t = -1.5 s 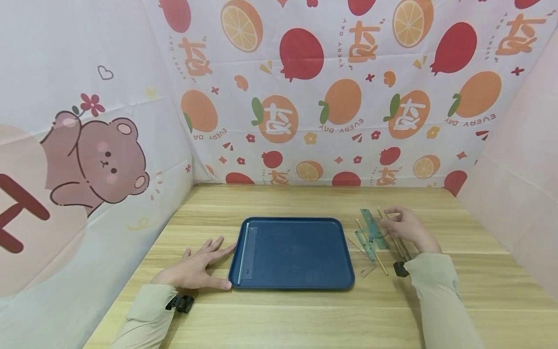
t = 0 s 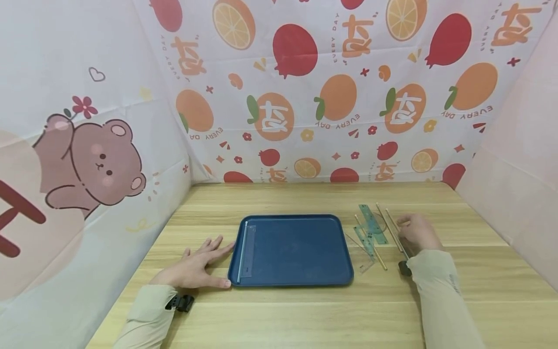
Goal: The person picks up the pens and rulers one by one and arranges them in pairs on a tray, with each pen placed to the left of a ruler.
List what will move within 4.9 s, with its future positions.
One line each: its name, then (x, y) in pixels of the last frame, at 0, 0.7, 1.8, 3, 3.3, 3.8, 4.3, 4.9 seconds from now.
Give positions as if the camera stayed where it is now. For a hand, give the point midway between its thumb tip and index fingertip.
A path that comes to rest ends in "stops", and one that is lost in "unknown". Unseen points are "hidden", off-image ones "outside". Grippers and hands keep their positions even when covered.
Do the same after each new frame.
wooden pencil: (398, 231) (399, 231) (400, 229) (394, 225) (392, 224) (388, 221) (378, 217) (364, 216)
right hand: (387, 229) (389, 232) (390, 230) (382, 220) (380, 219) (375, 216) (364, 210) (350, 209)

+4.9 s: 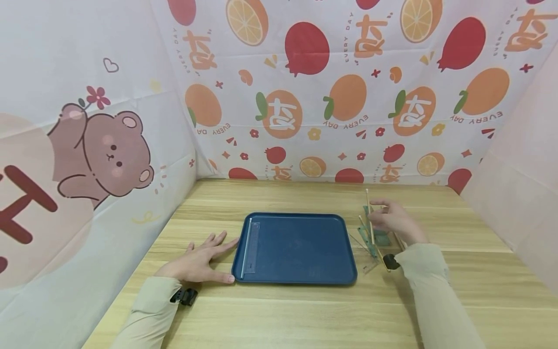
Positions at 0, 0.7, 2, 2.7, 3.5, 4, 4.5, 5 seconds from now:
wooden pencil: (370, 217) (354, 217) (325, 222) (312, 228) (301, 235) (294, 237) (287, 241) (279, 244)
right hand: (356, 210) (340, 209) (310, 215) (297, 220) (285, 225) (277, 228) (269, 231) (261, 236)

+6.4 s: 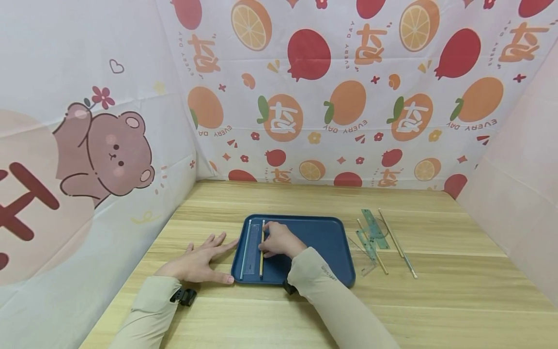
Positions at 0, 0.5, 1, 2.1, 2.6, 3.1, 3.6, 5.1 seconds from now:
right hand: (245, 239) (241, 240) (241, 240) (255, 235) (269, 232) (287, 231) (298, 231) (334, 220)

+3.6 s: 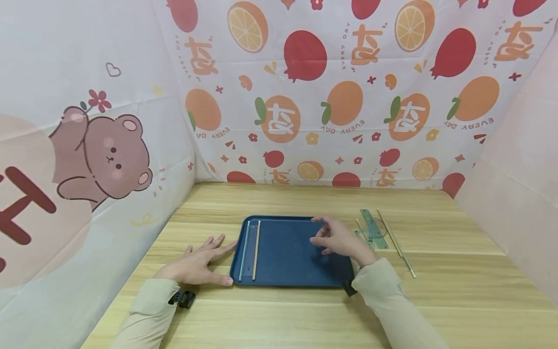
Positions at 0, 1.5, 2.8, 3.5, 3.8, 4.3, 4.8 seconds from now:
right hand: (296, 232) (333, 220) (356, 231) (359, 231) (361, 228) (362, 223) (361, 222)

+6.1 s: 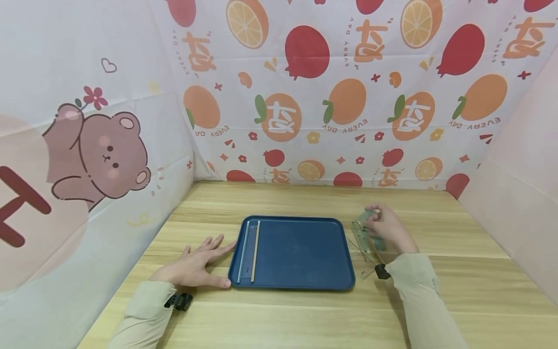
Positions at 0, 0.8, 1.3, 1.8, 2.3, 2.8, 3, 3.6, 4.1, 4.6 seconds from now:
teal triangle ruler: (363, 233) (351, 230) (342, 232) (333, 234) (322, 235) (310, 237) (306, 238) (295, 241) (288, 245) (282, 245)
right hand: (351, 217) (339, 213) (331, 213) (321, 215) (309, 218) (297, 221) (292, 222) (282, 225) (275, 228) (269, 230)

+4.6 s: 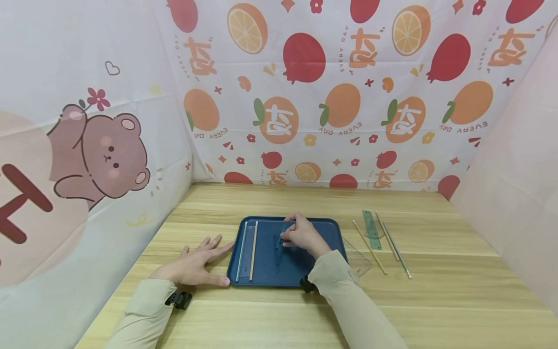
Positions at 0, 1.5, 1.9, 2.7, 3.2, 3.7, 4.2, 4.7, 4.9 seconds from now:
teal triangle ruler: (280, 243) (267, 250) stops
right hand: (268, 228) (256, 235) (257, 239) (257, 240) (264, 232) (274, 229) (284, 227) (301, 225) (307, 224)

